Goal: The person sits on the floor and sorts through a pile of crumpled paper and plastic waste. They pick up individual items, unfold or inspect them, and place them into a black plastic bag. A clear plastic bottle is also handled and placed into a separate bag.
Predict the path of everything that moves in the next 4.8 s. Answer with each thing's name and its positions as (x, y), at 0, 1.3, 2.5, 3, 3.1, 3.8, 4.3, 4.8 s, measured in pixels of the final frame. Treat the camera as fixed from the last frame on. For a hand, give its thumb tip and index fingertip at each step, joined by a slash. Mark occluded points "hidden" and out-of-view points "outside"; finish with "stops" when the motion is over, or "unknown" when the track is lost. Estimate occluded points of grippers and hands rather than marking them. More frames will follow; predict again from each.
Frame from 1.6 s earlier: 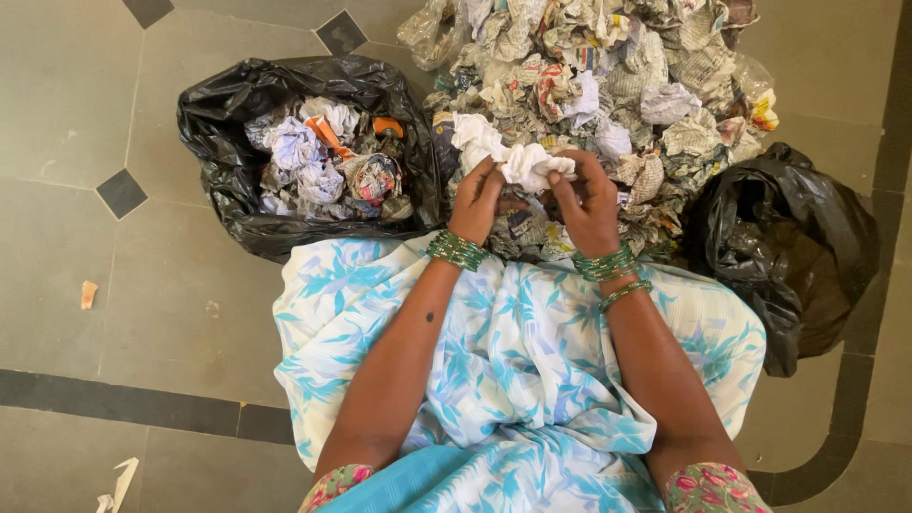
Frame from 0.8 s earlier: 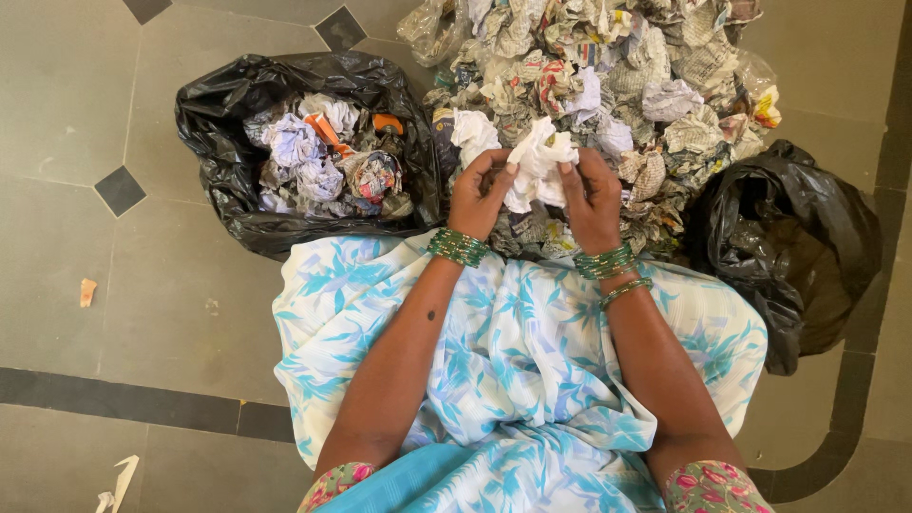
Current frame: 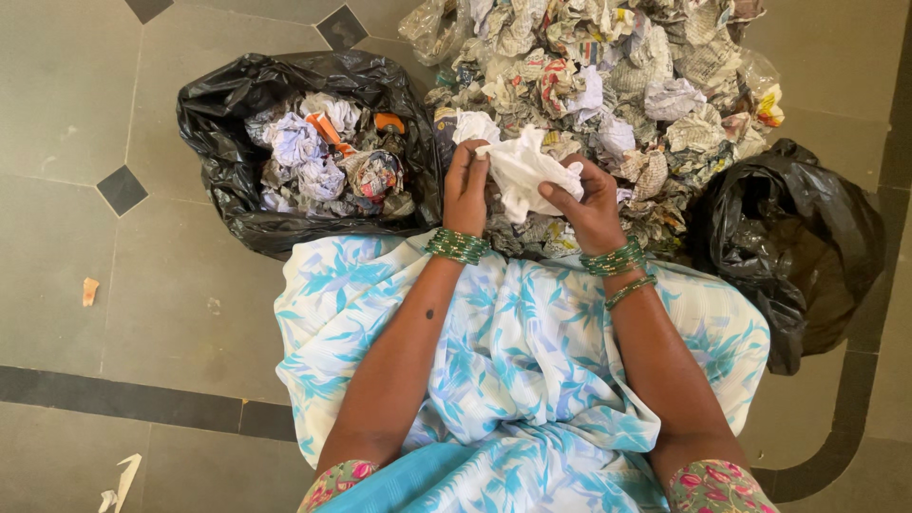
white tissue paper: (527, 172) (559, 161) (495, 174) (529, 181) (518, 175) (529, 170) (560, 183) (529, 189)
left hand: (483, 157)/(492, 148) (460, 140)/(469, 137) (490, 162)/(512, 151) (518, 178)/(525, 163) (511, 172)/(515, 154) (519, 176)/(519, 169) (526, 173)/(535, 173) (521, 184)/(524, 152)
right hand: (542, 189)/(549, 178) (653, 137)/(642, 133) (507, 203)/(494, 177) (546, 181)/(530, 157) (535, 192)/(510, 164) (542, 187)/(523, 158) (554, 174)/(557, 175) (515, 198)/(521, 157)

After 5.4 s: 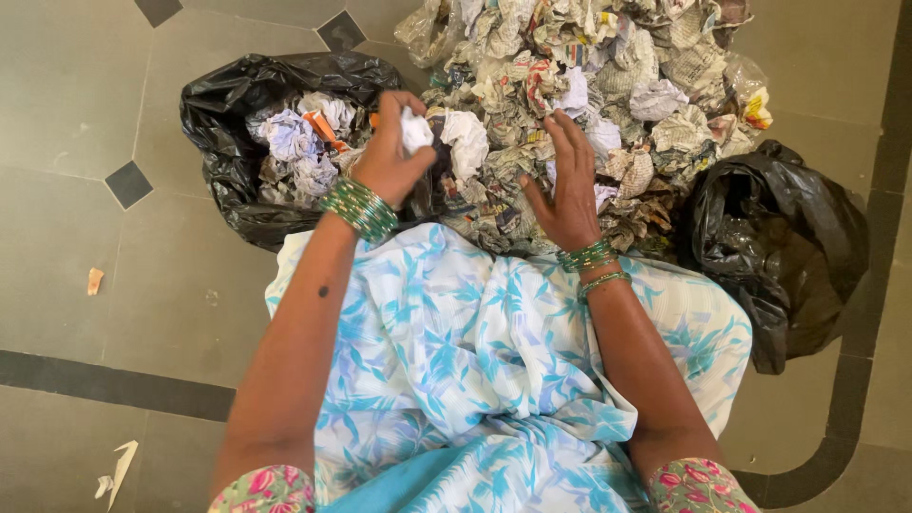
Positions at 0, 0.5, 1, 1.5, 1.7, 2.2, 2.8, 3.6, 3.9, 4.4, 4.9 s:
white tissue paper: (413, 131) (352, 133) (353, 133) (362, 134) stops
white tissue paper: (463, 141) (463, 141) (463, 141) (473, 152) (490, 146) (534, 142) (525, 128) (535, 179) (564, 161) (539, 163) (517, 144)
left hand: (430, 150)/(421, 109) (372, 146)/(368, 124) (381, 151)/(374, 131) (474, 188)/(481, 146) (482, 161)/(480, 142) (515, 155)/(509, 146) (437, 121)/(442, 118) (539, 182)/(534, 153) (514, 166)/(510, 150) (466, 130)/(467, 122) (444, 122)/(449, 114)
right hand: (521, 174)/(548, 120) (563, 155)/(603, 107) (599, 149)/(637, 101) (592, 153)/(619, 107) (583, 158)/(603, 109) (551, 181)/(560, 153) (602, 156)/(617, 140) (546, 186)/(551, 173) (611, 144)/(607, 146) (614, 139)/(617, 148) (545, 188)/(587, 115)

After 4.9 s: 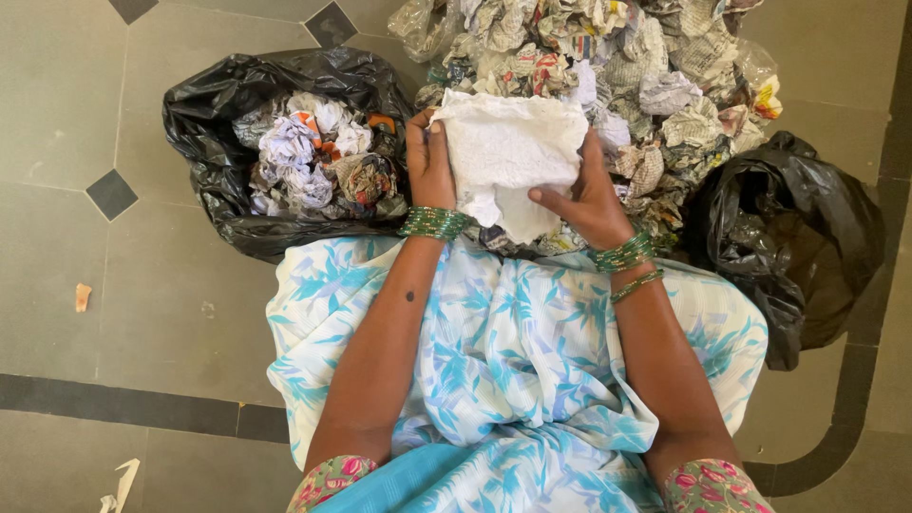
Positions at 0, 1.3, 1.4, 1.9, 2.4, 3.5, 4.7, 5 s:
white tissue paper: (513, 157) (548, 142) (549, 148) (565, 137) (552, 133) (549, 181) (540, 166) (520, 173)
left hand: (436, 124)/(441, 115) (505, 192)/(492, 100) (505, 193)/(494, 101) (500, 188)/(483, 100) (512, 159)/(485, 95) (547, 201)/(538, 183) (524, 183)/(537, 162) (500, 168)/(531, 144)
right hand: (541, 189)/(581, 114) (594, 149)/(628, 112) (589, 153)/(625, 124) (598, 154)/(656, 88) (542, 186)/(588, 110) (559, 171)/(575, 164) (549, 171)/(531, 137) (521, 190)/(511, 155)

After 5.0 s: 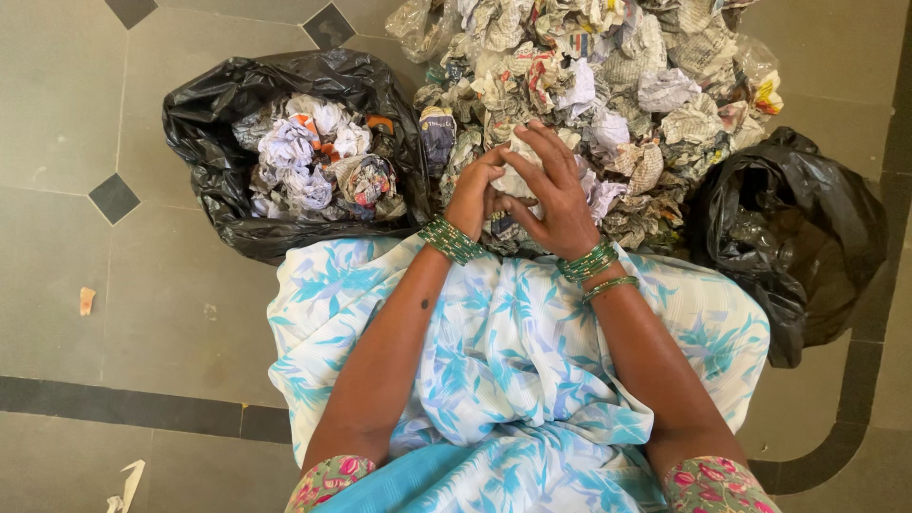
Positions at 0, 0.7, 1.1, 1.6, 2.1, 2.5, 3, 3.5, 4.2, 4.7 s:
white tissue paper: (519, 171) (521, 199) hidden hidden hidden (555, 158) (401, 113) (332, 160) stops
left hand: (499, 166)/(529, 142) (509, 158)/(555, 151) (512, 165)/(543, 158) (506, 156)/(516, 139) (491, 140)/(529, 122) (546, 172)/(557, 145) (455, 134)/(454, 109) (405, 115)/(381, 86) (528, 184)/(529, 154) (520, 172)/(527, 156)
right hand: (520, 188)/(509, 153) (530, 187)/(532, 164) (515, 190)/(509, 154) (496, 211)/(495, 166) (542, 174)/(528, 158) (558, 167)/(548, 176) (413, 106)/(383, 84) (429, 179)/(410, 134) (668, 137)/(680, 95) (658, 138)/(654, 118)

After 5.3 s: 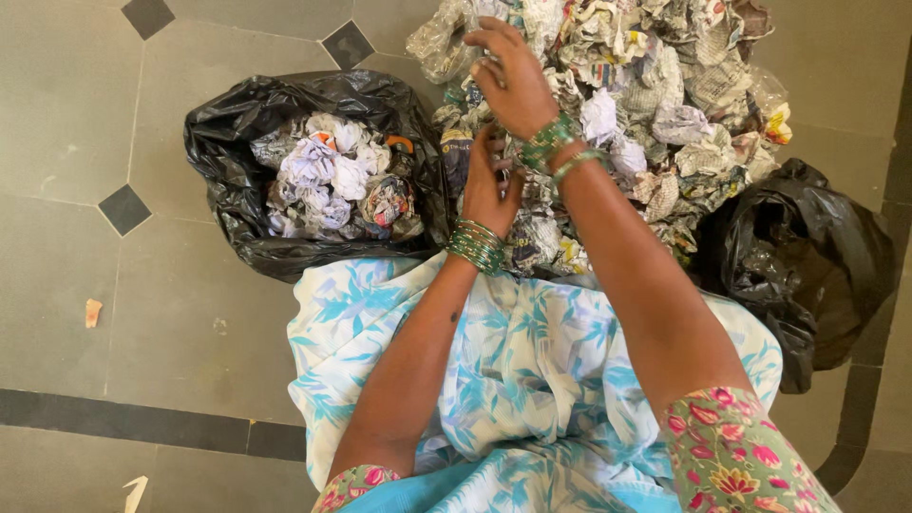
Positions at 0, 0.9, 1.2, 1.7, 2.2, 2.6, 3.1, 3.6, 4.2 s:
crushed clear plastic bottle: (446, 43) (557, 195) (575, 215) (574, 219) (584, 225) (610, 223) (550, 225) (549, 221) (569, 212)
left hand: (517, 176)/(494, 126) (503, 161)/(537, 139) (563, 227)/(560, 167) (553, 210)/(557, 175) (559, 216)/(569, 177) (543, 191)/(564, 168) (505, 183)/(559, 184) (527, 182)/(548, 182) (570, 217)/(540, 167)
right hand: (476, 75)/(466, 46) (612, 197)/(595, 183) (601, 209)/(611, 200) (573, 225)/(617, 171) (577, 233)/(628, 163) (611, 225)/(628, 187) (558, 244)/(572, 207) (539, 267)/(575, 196) (581, 255)/(588, 189)

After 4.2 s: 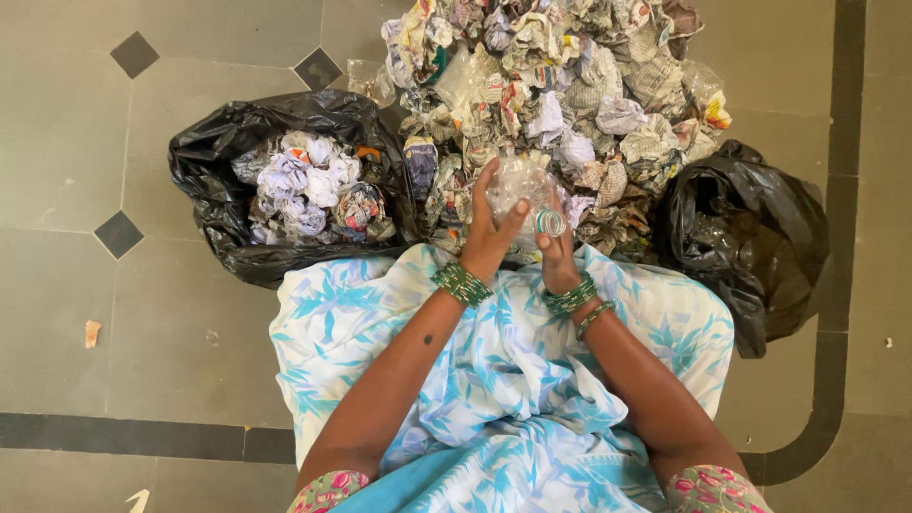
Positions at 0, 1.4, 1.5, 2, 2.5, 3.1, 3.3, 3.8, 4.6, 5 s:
crushed clear plastic bottle: (522, 200) (511, 226) (509, 229) (516, 240) (517, 232) (544, 221) (565, 217) (730, 209) (718, 248) (702, 217)
left hand: (523, 203)/(496, 163) (470, 201)/(505, 198) (463, 197)/(504, 178) (487, 198)/(530, 203) (475, 202)/(520, 189) (589, 236)/(525, 188) (607, 236)/(549, 197) (767, 248)/(706, 179) (677, 270)/(685, 199) (675, 259)/(675, 171)
right hand: (537, 237)/(544, 181) (539, 195)/(524, 206) (536, 195)/(521, 203) (553, 188)/(529, 152) (563, 169)/(548, 140) (588, 199)/(548, 189) (611, 198)/(573, 184) (732, 260)/(757, 176) (731, 267)/(732, 213) (690, 233)/(741, 193)

